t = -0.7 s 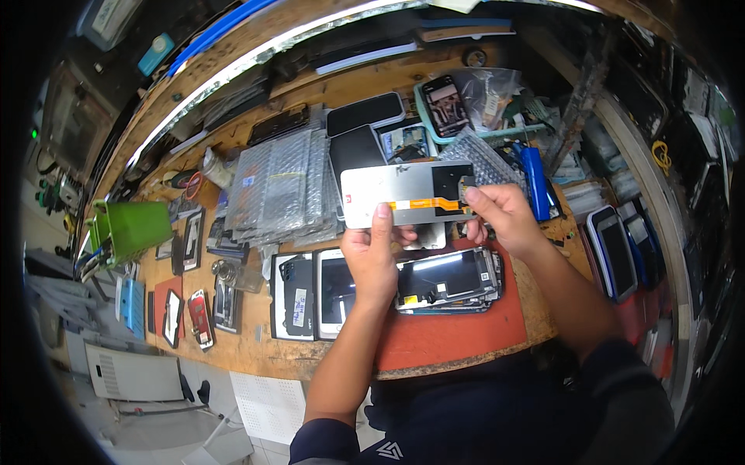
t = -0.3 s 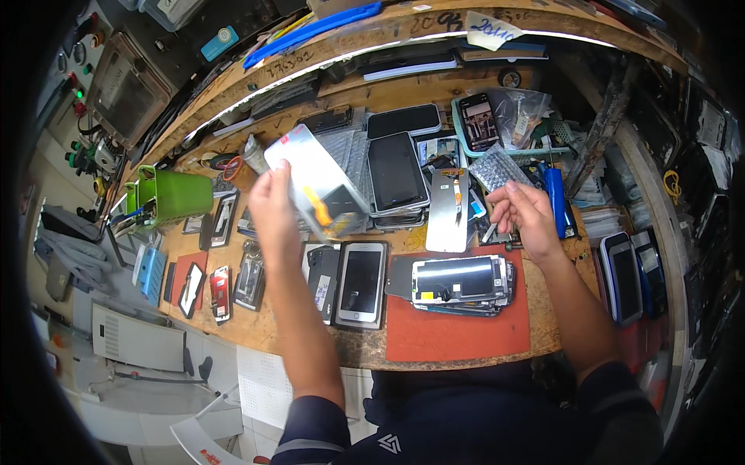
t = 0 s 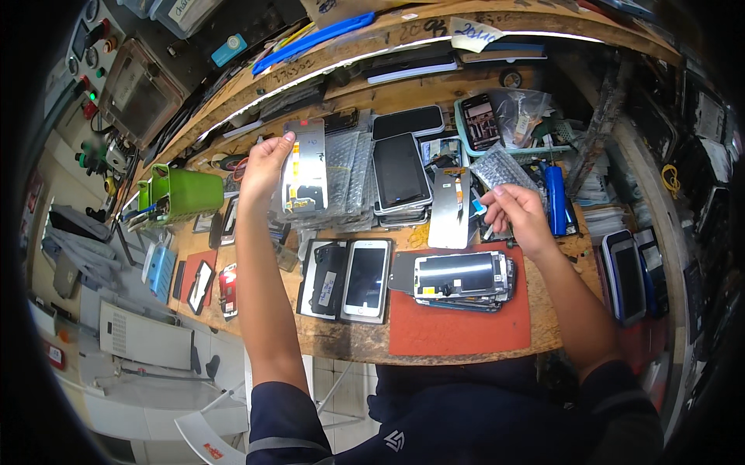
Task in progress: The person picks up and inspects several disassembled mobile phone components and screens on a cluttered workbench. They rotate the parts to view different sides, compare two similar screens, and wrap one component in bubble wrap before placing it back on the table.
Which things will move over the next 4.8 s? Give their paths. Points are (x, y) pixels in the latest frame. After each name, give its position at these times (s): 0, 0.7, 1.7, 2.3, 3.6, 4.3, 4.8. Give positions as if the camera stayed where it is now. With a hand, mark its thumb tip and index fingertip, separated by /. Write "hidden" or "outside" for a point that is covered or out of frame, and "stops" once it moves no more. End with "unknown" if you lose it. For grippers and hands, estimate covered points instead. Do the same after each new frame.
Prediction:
silver-backed phone screen with orange flex cable and red sticker: (305, 167) (324, 209) (390, 250) (414, 123) (419, 121) (412, 121) (412, 121)
left hand: (291, 135)/(300, 147) (336, 190)/(338, 195) (365, 234)/(377, 230) (391, 112)/(386, 108) (406, 132)/(409, 131) (415, 222)/(403, 222) (433, 231)/(425, 226)
right hand: (497, 188)/(483, 203) (526, 231)/(514, 241) (652, 372)/(662, 372) (639, 387)/(649, 389) (632, 405)/(636, 406) (620, 325)/(624, 321) (513, 259)/(516, 259)

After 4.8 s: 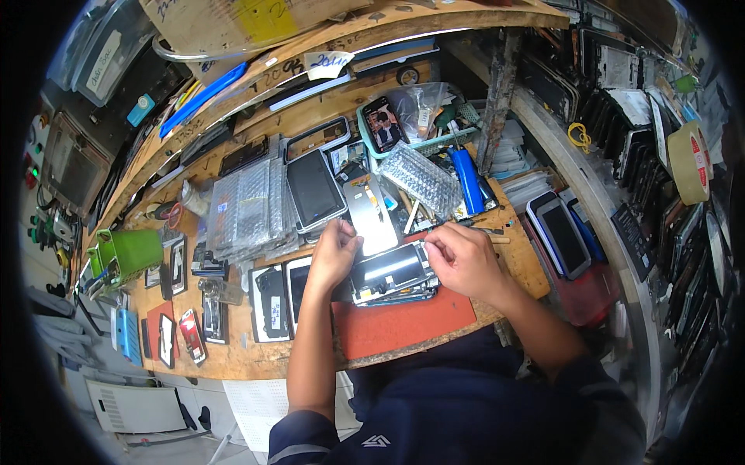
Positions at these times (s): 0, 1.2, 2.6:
grey-backed phone screen with orange and white flex cable: (371, 216) (381, 229) (357, 224)
left hand: (358, 237)/(349, 234) (365, 239)/(367, 223) (302, 219)/(315, 219)
right hand: (433, 246)/(436, 245) (384, 227)/(371, 213) (382, 219)/(382, 217)

